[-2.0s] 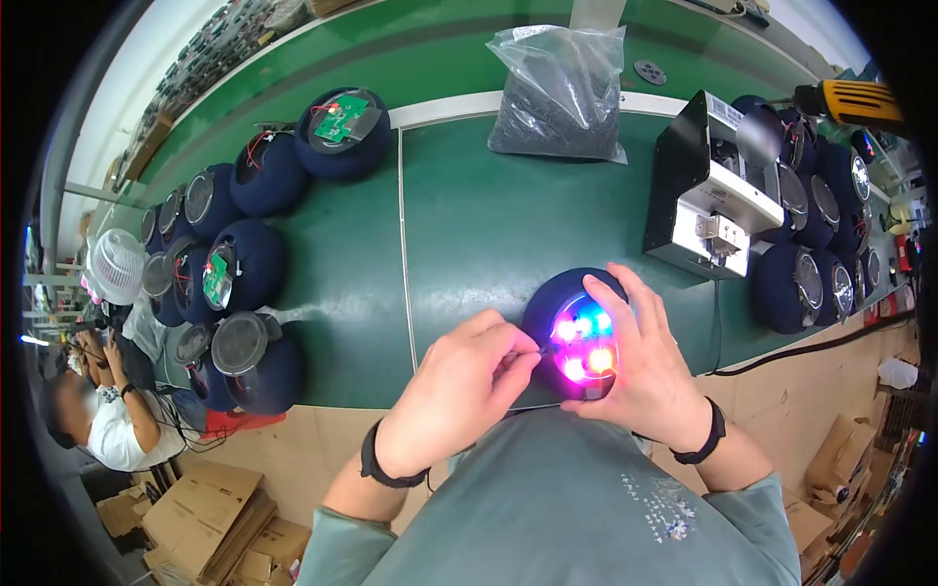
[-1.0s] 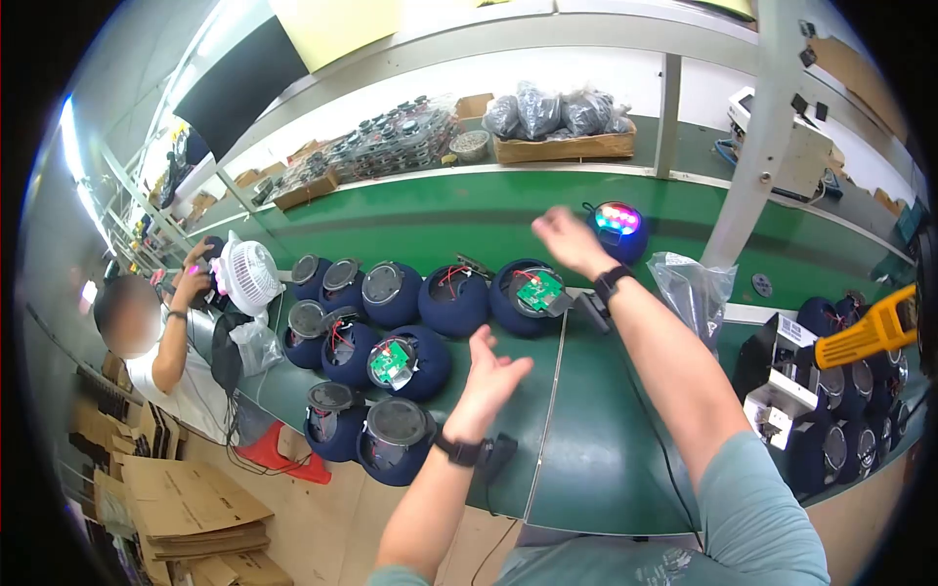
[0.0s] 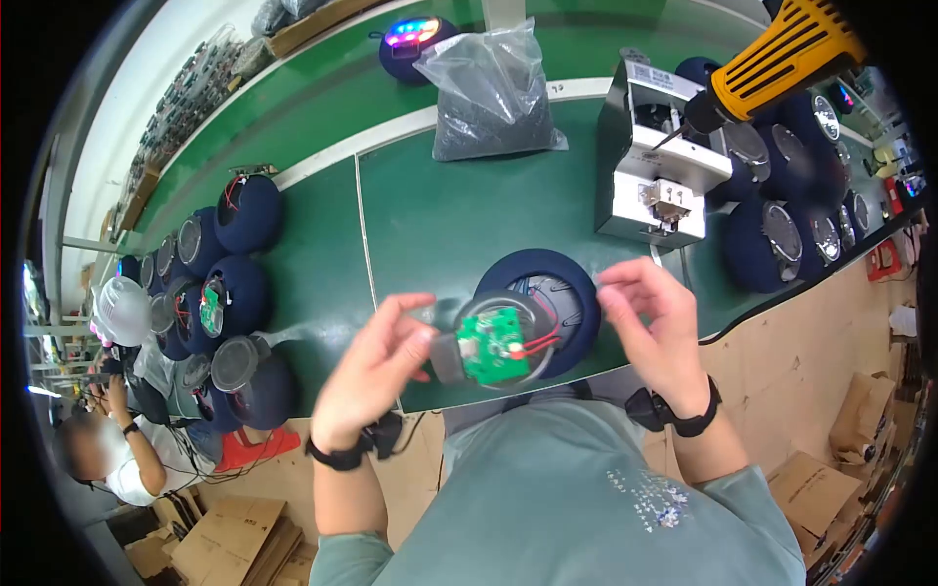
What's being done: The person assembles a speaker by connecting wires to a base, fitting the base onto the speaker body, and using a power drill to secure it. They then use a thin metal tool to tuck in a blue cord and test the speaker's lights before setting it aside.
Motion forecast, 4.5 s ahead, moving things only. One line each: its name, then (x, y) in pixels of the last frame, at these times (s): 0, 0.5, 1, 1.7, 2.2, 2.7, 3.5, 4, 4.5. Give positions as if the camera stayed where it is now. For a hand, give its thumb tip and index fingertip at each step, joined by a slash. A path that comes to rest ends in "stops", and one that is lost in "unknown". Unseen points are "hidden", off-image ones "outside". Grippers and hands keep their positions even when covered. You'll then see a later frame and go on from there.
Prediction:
navy round speaker body: (538, 308) (538, 308) (538, 308) (538, 308) (538, 308) (524, 319) (537, 331) (544, 338) (542, 341)
round translucent base with circuit board: (498, 343) (507, 338) (550, 336) (535, 315) (543, 331) (575, 318) (576, 304) (574, 300) (555, 302)
blue cord loop: (542, 289) (542, 289) (542, 289) (542, 289) (542, 289) (542, 289) (542, 289) (535, 383) (540, 383)
left hand: (426, 349)/(431, 301) (438, 315)/(428, 268) (538, 325)/(502, 235) (522, 314)/(525, 265) (538, 302)/(556, 223) (502, 381)/(553, 277) (500, 350)/(512, 271) (501, 340)/(507, 280) (514, 337)/(507, 282)
right hand: (601, 295)/(604, 277) (545, 332)/(542, 306) (563, 367)/(567, 329) (578, 360)/(579, 308) (581, 351)/(581, 262) (575, 375)/(598, 262) (581, 372)/(571, 252) (567, 374)/(564, 262) (567, 365)/(551, 254)

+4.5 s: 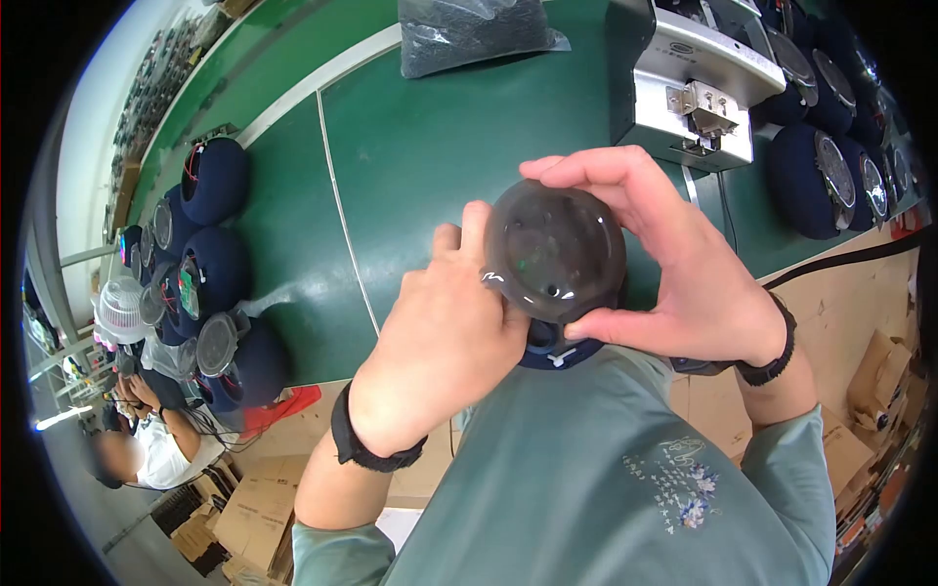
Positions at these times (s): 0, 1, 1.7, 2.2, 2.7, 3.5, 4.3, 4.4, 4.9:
navy round speaker body: (545, 297) (492, 281) (501, 282) (501, 281) (500, 273) (502, 264) stops
round translucent base with circuit board: (554, 253) (570, 314) (557, 305) (556, 304) (547, 298) (540, 293) (539, 293) (542, 295) (544, 299)
blue cord loop: (545, 350) (482, 313) (485, 309) (473, 317) (463, 311) (467, 319) hidden hidden hidden
left hand: (510, 288)/(497, 217) (488, 315)/(495, 286) (467, 312)/(470, 295) (463, 321)/(465, 297) (466, 315)/(464, 290) (538, 358)/(515, 234) (545, 363)/(511, 228) (552, 367)/(514, 222) (560, 380)/(530, 229)
right hand: (580, 331)/(549, 177) (575, 395)/(572, 263) (573, 378)/(523, 296) (572, 379)/(521, 297) (568, 373)/(515, 291) (555, 379)/(553, 224) (558, 373)/(547, 223) (559, 374)/(547, 224) (569, 366)/(561, 217)

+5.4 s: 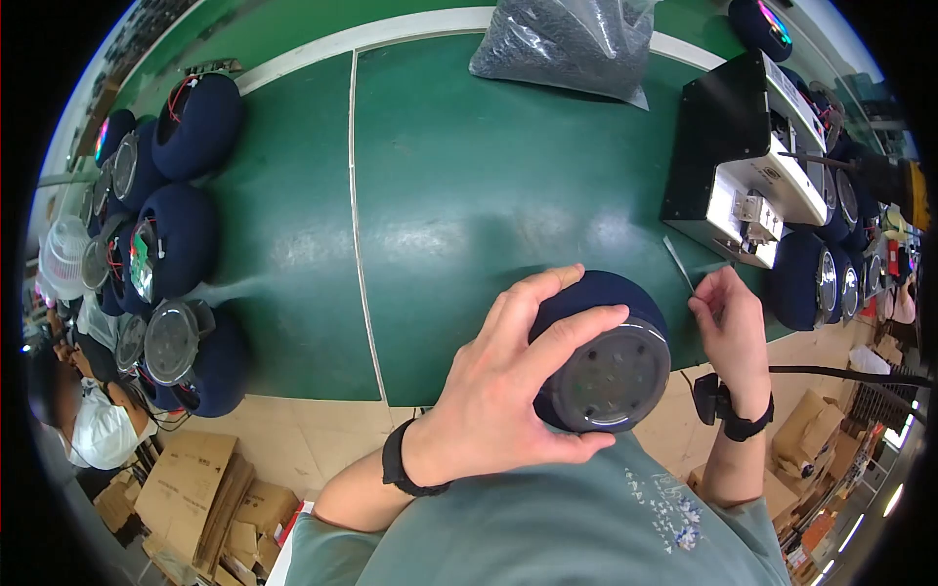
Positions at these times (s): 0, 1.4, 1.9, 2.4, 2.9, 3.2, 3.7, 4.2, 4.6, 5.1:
navy round speaker body: (596, 343) (558, 356) (569, 352) (572, 348) (571, 355) (569, 364) (562, 361) (558, 361) (565, 366) (569, 366)
round translucent base with circuit board: (610, 378) (624, 380) (644, 392) (648, 395) (650, 397) (650, 398) (626, 395) (607, 396) (600, 400) (594, 395)
blue cord loop: hidden (519, 380) (553, 395) (553, 395) hidden hidden hidden (539, 409) (533, 406) (512, 416)
left hand: (593, 431)/(619, 314) (551, 391)/(555, 381) (579, 403)/(600, 354) (590, 403)/(612, 369) (590, 405)/(604, 386) (584, 409)/(600, 396) (568, 412)/(576, 384) (519, 422)/(535, 396) (511, 419)/(525, 394) (520, 431)/(520, 389)
right hand: (697, 303)/(704, 296) (615, 437)/(642, 341) (631, 451)/(665, 357) (631, 451)/(670, 360) (635, 458)/(670, 355) (641, 464)/(671, 351) (623, 460)/(632, 351) (622, 452)/(602, 378) (617, 454)/(596, 384) (620, 451)/(588, 381)

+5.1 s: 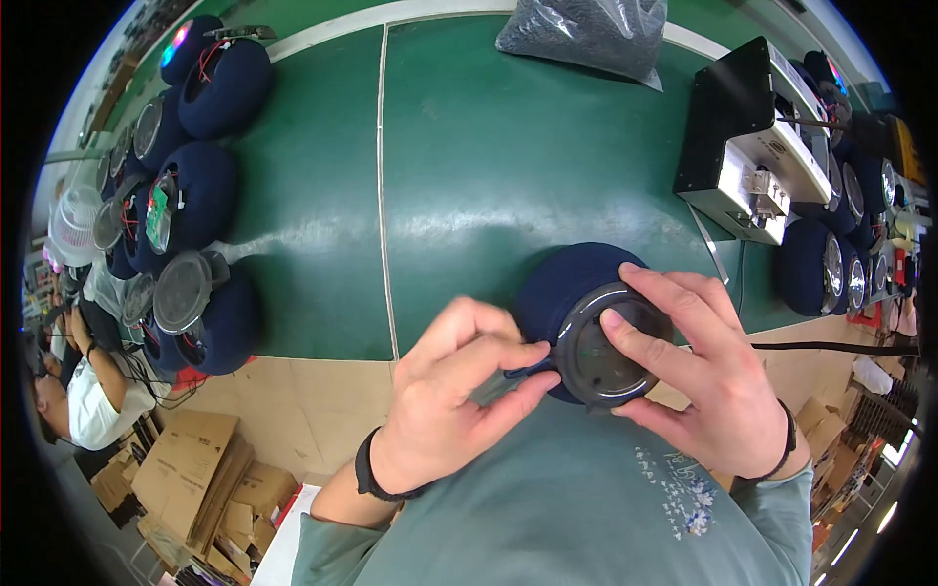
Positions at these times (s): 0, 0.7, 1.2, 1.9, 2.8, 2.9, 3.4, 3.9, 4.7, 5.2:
navy round speaker body: (589, 315) (594, 311) (591, 313) (634, 306) (641, 296) (641, 296) (634, 291) (631, 291) (635, 296) (639, 297)
round translucent base with circuit board: (614, 346) (607, 340) (603, 342) (634, 325) (642, 316) stops
yellow power drill: hidden hidden hidden hidden (916, 254) (909, 230) (885, 351) (879, 383) (919, 351) (916, 241)
left hand: (538, 386)/(541, 336) (595, 408)/(605, 280) (601, 408)/(604, 272) (624, 387)/(649, 259) (633, 372)/(653, 251) (633, 373)/(654, 251) (621, 371)/(658, 253) (619, 373)/(650, 253) (626, 373)/(655, 256) (630, 376)/(653, 252)
right hand: (638, 411)/(610, 324) (624, 410)/(616, 284) (627, 406)/(614, 280) unknown

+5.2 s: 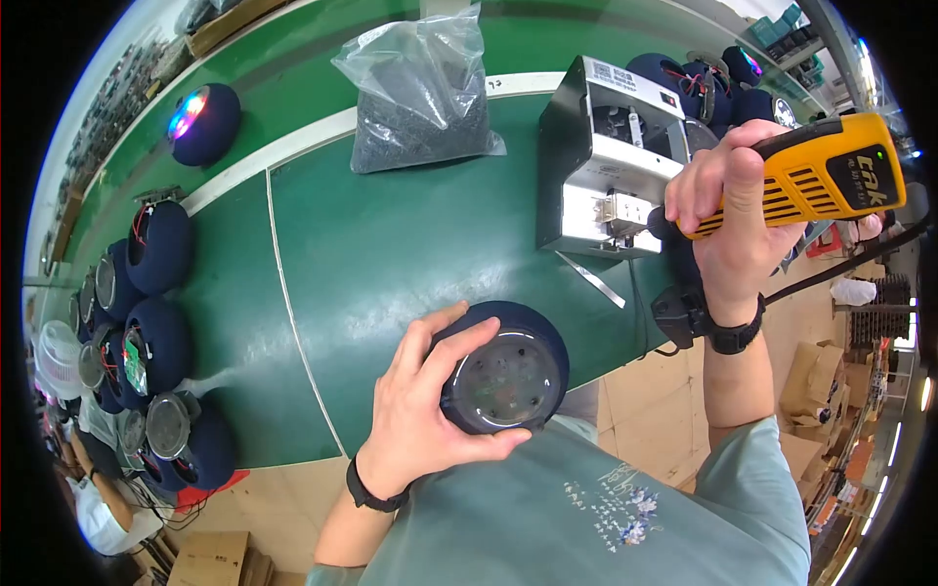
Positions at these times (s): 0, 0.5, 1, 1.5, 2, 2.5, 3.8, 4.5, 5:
navy round speaker body: (498, 365) (490, 363) (487, 363) (480, 365) (489, 386) (498, 383) (491, 379) stops
round translucent base with circuit board: (504, 382) (505, 381) (502, 380) (496, 381) (502, 386) (478, 340) (492, 344) (499, 344) (487, 340)
yellow power drill: (799, 179) (713, 378) (655, 399) (638, 440) (806, 143) (782, 80) stops
thin metal tool: (592, 280) (592, 280) (592, 280) (592, 280) (592, 280) (563, 295) (512, 373) (537, 384) (578, 386)
left hand: (518, 429)/(494, 326) (507, 425)/(493, 325) (506, 424)/(490, 330) (509, 422)/(485, 327) (519, 471)/(488, 336) (505, 437)/(497, 314) (495, 432)/(504, 330) (500, 429)/(510, 323) (490, 432)/(498, 319)
right hand: (735, 147)/(733, 131) (634, 475)/(722, 373) (550, 563)/(607, 323) outside/(508, 402) (828, 128)/(780, 55) (601, 295)/(599, 296) (532, 392)/(512, 387) (530, 380)/(518, 375) (532, 381)/(531, 374)

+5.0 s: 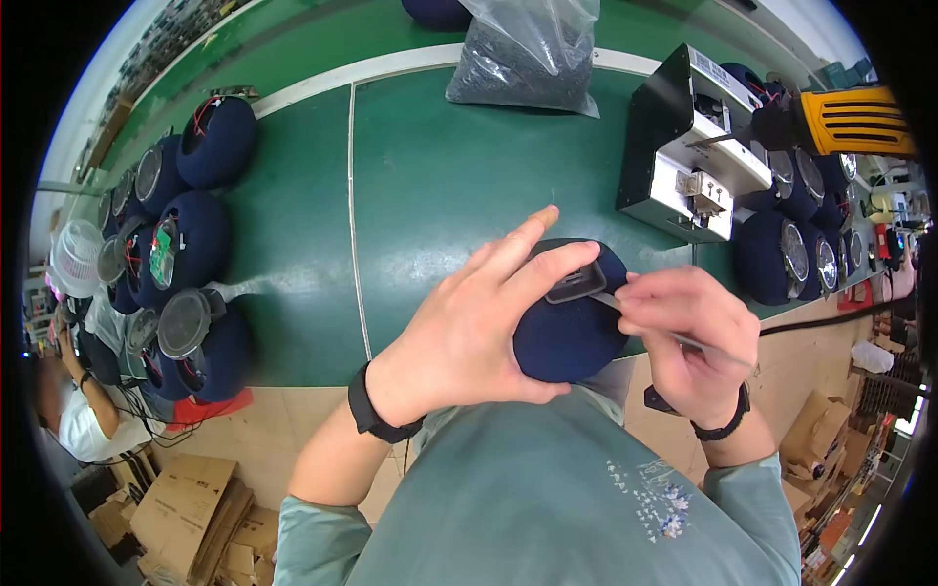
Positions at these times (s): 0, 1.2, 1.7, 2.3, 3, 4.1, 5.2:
navy round speaker body: (569, 314) (578, 318) (583, 323) (547, 302) (568, 296) (566, 290) (559, 288)
round translucent base with circuit board: (575, 274) (591, 283) (598, 290) (556, 314) (570, 305) (567, 305) (571, 298)
yellow power drill: (847, 122) (847, 122) (847, 122) (847, 122) (840, 90) (856, 200) (802, 381)
thin metal tool: (667, 328) hidden (652, 341) (644, 263) stops
left hand: (551, 376)/(595, 251) (553, 370)/(604, 258) (552, 375)/(612, 267) (552, 384)/(586, 354) (577, 362)/(560, 254) (575, 359)/(566, 284) (572, 353)/(573, 287)
right hand: (616, 321)/(624, 307) (594, 369)/(607, 293) (585, 392)/(624, 288) (614, 303)/(625, 234) unknown

